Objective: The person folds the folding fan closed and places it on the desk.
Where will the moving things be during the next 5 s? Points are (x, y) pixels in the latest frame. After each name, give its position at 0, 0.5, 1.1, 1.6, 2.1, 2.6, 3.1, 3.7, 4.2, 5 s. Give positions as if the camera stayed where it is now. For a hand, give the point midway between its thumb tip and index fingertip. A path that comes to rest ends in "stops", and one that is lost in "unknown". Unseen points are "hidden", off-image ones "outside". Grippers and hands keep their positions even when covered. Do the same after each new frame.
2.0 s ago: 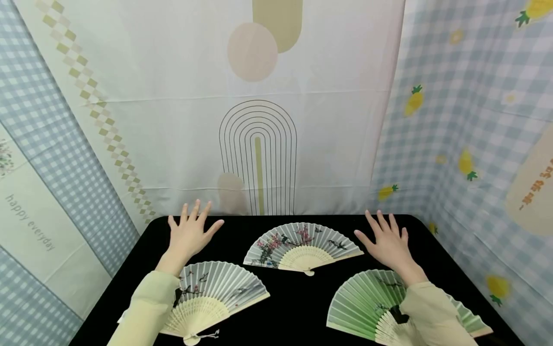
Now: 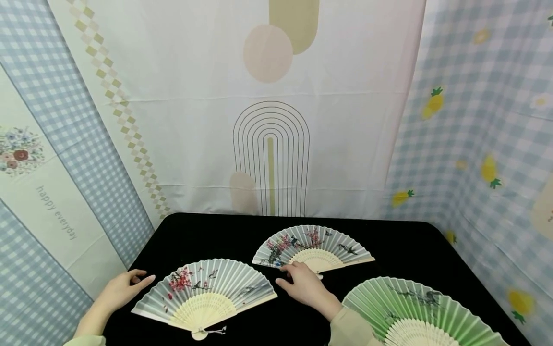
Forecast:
white folding fan with red blossoms: (206, 294) (206, 294) (205, 294) (206, 295) (206, 294) (204, 288) (203, 280) (205, 271) (204, 259) (218, 230)
left hand: (152, 273) (155, 284) (156, 292) (155, 290) (157, 284) (158, 273) (156, 261) (154, 253) (149, 246) (156, 220)
right hand: (280, 275) (275, 291) (272, 295) (274, 295) (274, 297) (272, 294) (273, 293) (275, 289) (275, 280) (290, 254)

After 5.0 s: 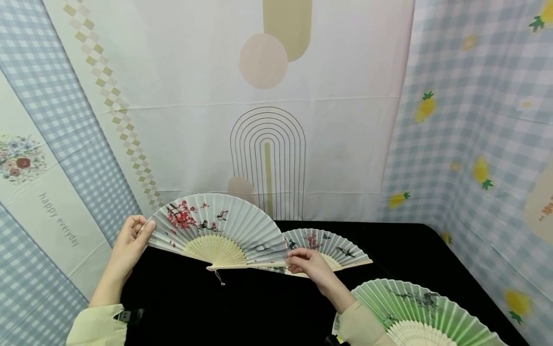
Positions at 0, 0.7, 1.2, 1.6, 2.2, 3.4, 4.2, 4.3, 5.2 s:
white folding fan with red blossoms: (216, 234) (233, 204) (246, 194) (257, 188) (269, 186) (278, 184) (280, 184) (280, 184) (281, 190)
left hand: (154, 225) (165, 200) (175, 190) (186, 185) (197, 182) (209, 186) stops
right hand: (288, 257) (308, 228) (314, 219) (309, 217) (299, 213) (300, 211) (301, 210) (302, 210) (300, 216)

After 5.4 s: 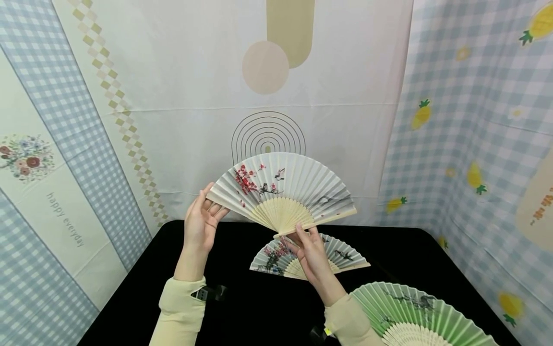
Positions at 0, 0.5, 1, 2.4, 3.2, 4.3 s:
white folding fan with red blossoms: (282, 194) (284, 196) (284, 198) (278, 208) (278, 210) (277, 216)
left hand: (209, 187) (217, 185) (219, 186) (220, 188) (221, 186) (228, 187)
right hand: (300, 220) (300, 222) (299, 223) (291, 230) (290, 235) (288, 238)

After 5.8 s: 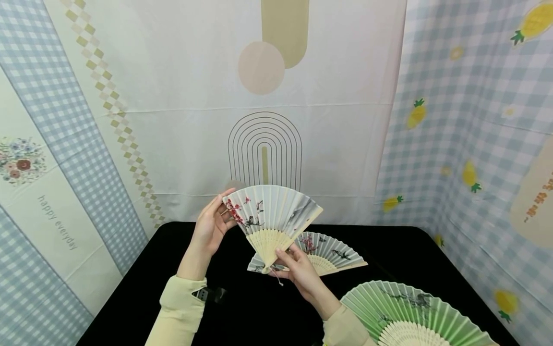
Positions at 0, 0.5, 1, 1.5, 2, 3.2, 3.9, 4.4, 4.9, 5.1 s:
white folding fan with red blossoms: (270, 223) (270, 226) (270, 228) (268, 230) (268, 232) (266, 235) (266, 238) stops
left hand: (229, 191) (232, 193) (235, 194) (237, 195) (238, 196) (239, 197) (244, 199) stops
right hand: (277, 245) (277, 247) (275, 249) (274, 252) (271, 254) (268, 257) stops

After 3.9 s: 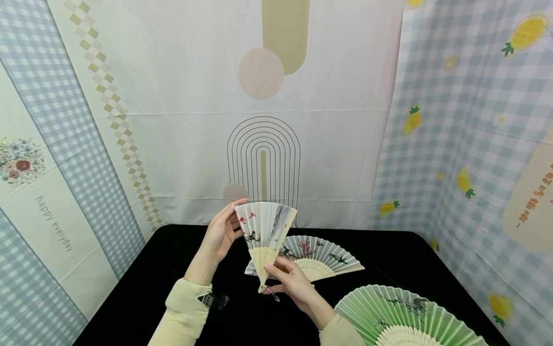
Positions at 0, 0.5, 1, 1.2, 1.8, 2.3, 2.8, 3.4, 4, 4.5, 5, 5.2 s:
white folding fan with red blossoms: (264, 240) (264, 241) (264, 243) (264, 243) (263, 246) (262, 249) (261, 252) (265, 252) (263, 254) (263, 256) stops
left hand: (242, 201) (243, 202) (243, 203) (243, 204) (246, 205) (247, 207) (249, 208) (253, 209) (255, 212) (255, 213) stops
right hand: (265, 262) (265, 262) (265, 263) (265, 263) (263, 266) (262, 271) (260, 272) (263, 272) (262, 275) (261, 276) stops

